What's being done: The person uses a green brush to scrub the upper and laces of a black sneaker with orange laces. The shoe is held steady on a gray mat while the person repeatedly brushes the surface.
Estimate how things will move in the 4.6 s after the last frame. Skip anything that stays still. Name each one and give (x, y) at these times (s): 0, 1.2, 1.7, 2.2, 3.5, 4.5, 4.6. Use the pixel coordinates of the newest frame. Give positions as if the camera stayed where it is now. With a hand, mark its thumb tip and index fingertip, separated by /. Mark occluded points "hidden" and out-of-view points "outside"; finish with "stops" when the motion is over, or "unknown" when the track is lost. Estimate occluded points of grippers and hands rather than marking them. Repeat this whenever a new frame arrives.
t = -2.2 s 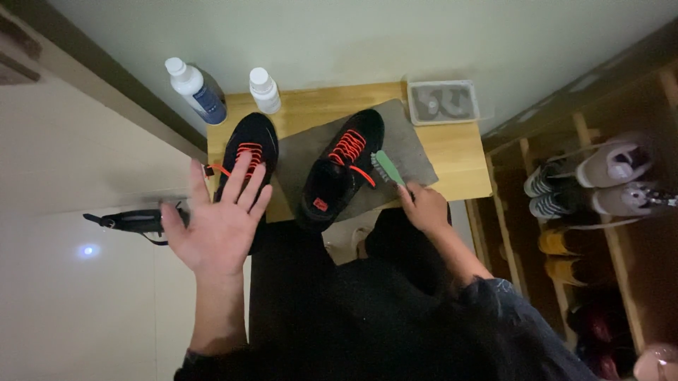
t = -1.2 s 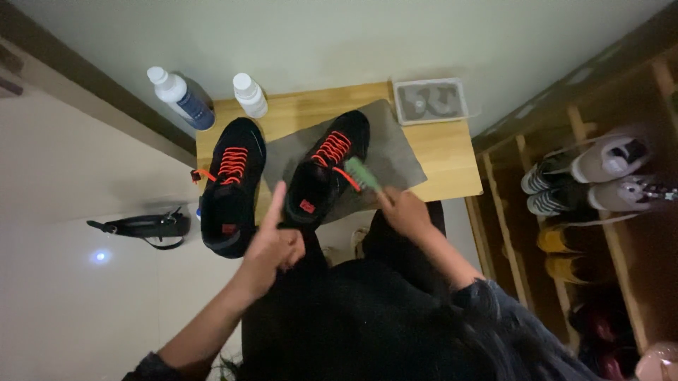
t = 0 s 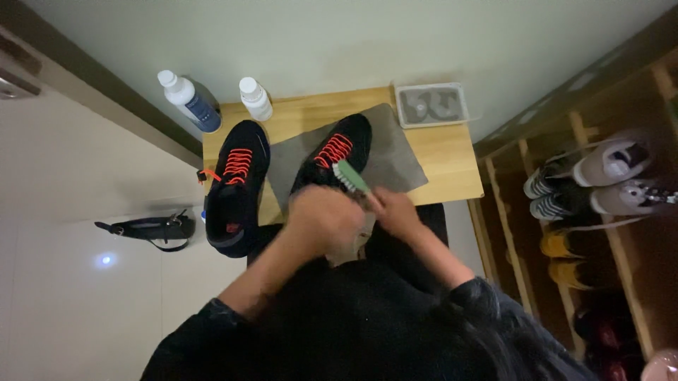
green shoe brush: (353, 178) (365, 153) (345, 161) (349, 160) (340, 161) (347, 158) (360, 150)
left hand: (359, 220)/(350, 218) (308, 179)/(311, 170) (404, 256)/(418, 233) (343, 208)/(334, 159) (327, 301)/(352, 295) (250, 169)/(268, 178) (242, 152)/(260, 165)
right hand: (362, 198)/(372, 202) (377, 170)/(383, 171) (355, 184)/(359, 180) (365, 180)/(369, 180) (356, 184)/(360, 185) (370, 182)/(369, 173) (372, 167)/(377, 170)

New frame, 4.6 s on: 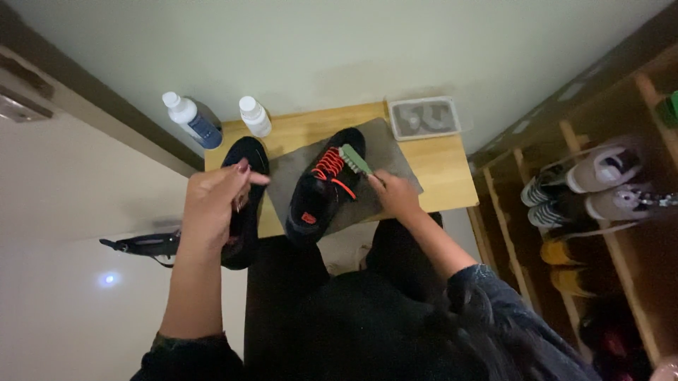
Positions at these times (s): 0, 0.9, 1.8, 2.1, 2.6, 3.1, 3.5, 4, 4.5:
left hand: (242, 165)/(260, 177) (304, 209)/(287, 192) (294, 161)/(203, 104) (300, 165)/(224, 109) (227, 182)/(251, 180) (329, 234)/(336, 195) (365, 264)/(355, 202) (318, 214)/(287, 169) (321, 228)/(296, 167)
right hand: (369, 178)/(374, 181) (361, 187)/(366, 193) (368, 180)/(370, 185) (362, 183)/(367, 182) (368, 184)/(371, 185) (366, 183)/(368, 185) (364, 185)/(367, 183) stops

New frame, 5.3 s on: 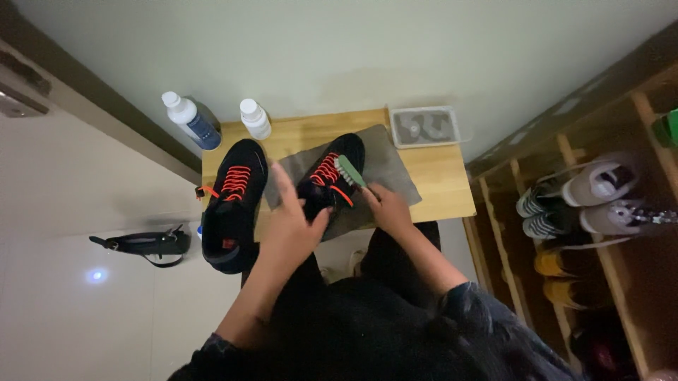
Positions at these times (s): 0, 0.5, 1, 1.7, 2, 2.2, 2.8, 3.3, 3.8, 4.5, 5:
green shoe brush: (351, 171) (348, 167) (360, 162) (345, 168) (350, 161) (352, 171) (357, 163) (363, 163) (356, 164) (353, 164) (349, 163)
left hand: (324, 213)/(273, 163) (342, 209)/(303, 153) (338, 206)/(306, 142) (334, 268)/(339, 207) (321, 196)/(267, 178) (341, 216)/(346, 207) (320, 206)/(325, 176) (322, 208)/(326, 180) (302, 245)/(304, 207) (276, 333)/(276, 318) (289, 291)/(288, 278)
right hand: (362, 190)/(366, 189) (361, 186)/(362, 186) (372, 179)/(378, 179) (359, 185)/(362, 183) (363, 178)/(367, 177) (365, 190)/(366, 189) (370, 180)/(378, 181) (378, 180)/(382, 180) (370, 182)/(376, 185) (366, 180)/(370, 180) (366, 180)/(368, 179)

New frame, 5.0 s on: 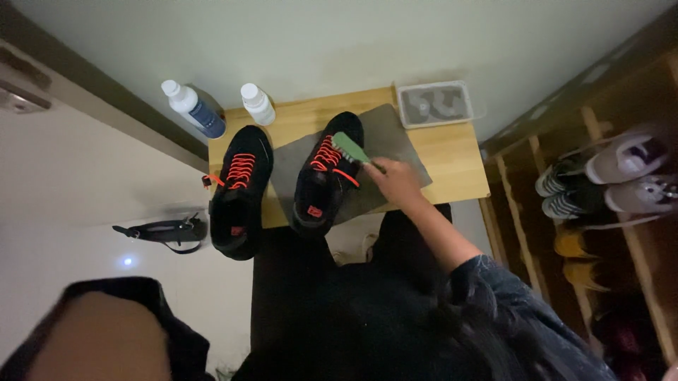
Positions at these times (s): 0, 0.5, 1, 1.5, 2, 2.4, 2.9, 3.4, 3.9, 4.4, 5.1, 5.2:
green shoe brush: (352, 148) (352, 152) (362, 137) (356, 152) (355, 153) (356, 155) (346, 150) (354, 131) (363, 137) (364, 159) (358, 172) (364, 173)
left hand: (299, 277)/(298, 264) (337, 192)/(327, 157) (338, 197)/(327, 161) (424, 243)/(448, 203) (406, 210)/(415, 166) (335, 167)/(297, 107) (345, 209)/(331, 163) (342, 204)/(331, 166) (340, 202)/(341, 180) (346, 191)/(338, 187) (334, 175)/(332, 173) (335, 177)/(331, 174)
right hand: (369, 165)/(373, 164) (374, 160)/(375, 162) (375, 156)/(379, 155) (376, 178)/(380, 171) (376, 171)/(386, 158) (368, 174)/(377, 173) (366, 164)/(370, 164) (373, 142)/(377, 145) (374, 159)/(379, 161) (374, 178)/(379, 184) (373, 191)/(377, 195) (375, 192)/(379, 196)

